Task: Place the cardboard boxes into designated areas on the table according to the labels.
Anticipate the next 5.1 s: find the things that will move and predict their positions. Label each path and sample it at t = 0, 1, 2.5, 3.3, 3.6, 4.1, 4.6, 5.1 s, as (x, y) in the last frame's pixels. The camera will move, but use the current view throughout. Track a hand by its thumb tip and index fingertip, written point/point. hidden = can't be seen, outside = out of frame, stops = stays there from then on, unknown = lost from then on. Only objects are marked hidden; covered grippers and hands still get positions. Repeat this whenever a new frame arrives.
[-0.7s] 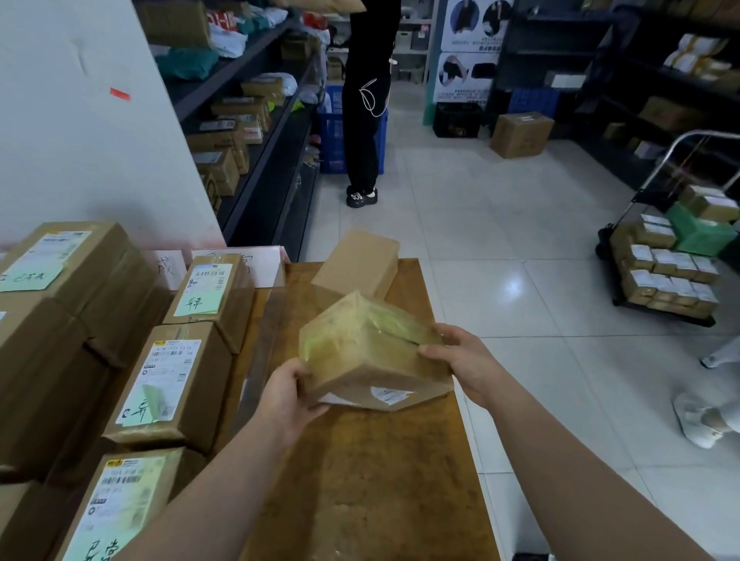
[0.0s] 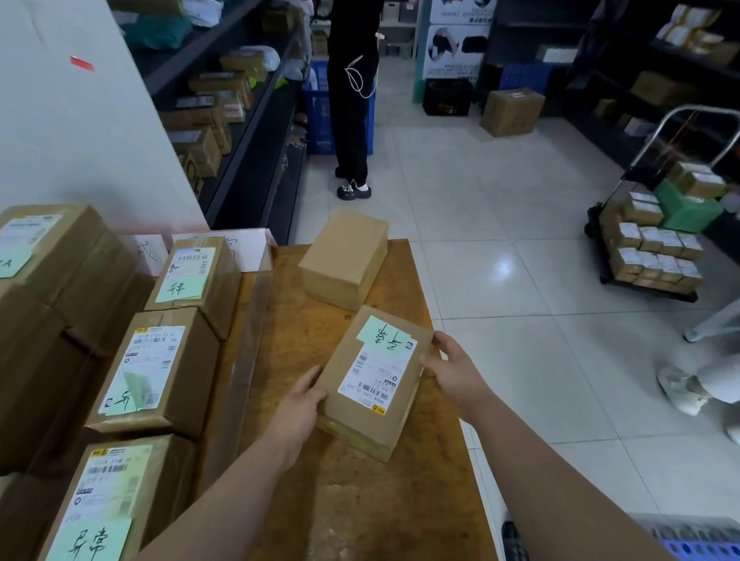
yellow-taped cardboard box with green note: (372, 379) (366, 392) (175, 263) (180, 252) (182, 252) (174, 250) stops
left hand: (324, 388)/(325, 366) (315, 375)/(308, 352) (89, 283)/(105, 271) (117, 258)/(120, 251) (114, 250)/(109, 239) (109, 241)/(105, 230) (233, 219)/(225, 195) (372, 277)/(328, 240)
right hand: (422, 355)/(422, 333) (414, 382)/(422, 358) (158, 281)/(199, 258) (168, 258)/(190, 247) (168, 253)/(200, 241) (172, 252)/(218, 231) (305, 247)/(332, 229) (416, 270)/(424, 259)

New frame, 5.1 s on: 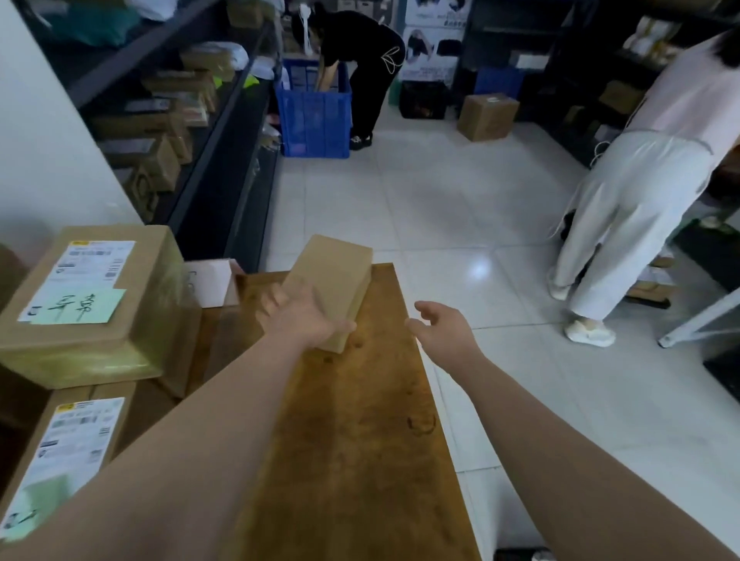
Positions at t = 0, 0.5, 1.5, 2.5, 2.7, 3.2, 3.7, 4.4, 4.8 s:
brown cardboard box with green note and pen-marked label: (328, 287) (348, 303) (332, 361) (310, 349) (258, 361) outside hidden hidden hidden
left hand: (357, 323)/(304, 277) (359, 326)/(314, 288) (299, 377)/(282, 350) (289, 396)/(253, 363) (210, 444)/(201, 379) outside unknown
right hand: (408, 317)/(416, 300) (419, 329)/(426, 319) (375, 387)/(369, 373) (349, 352)/(359, 350) (308, 361)/(328, 354) outside unknown

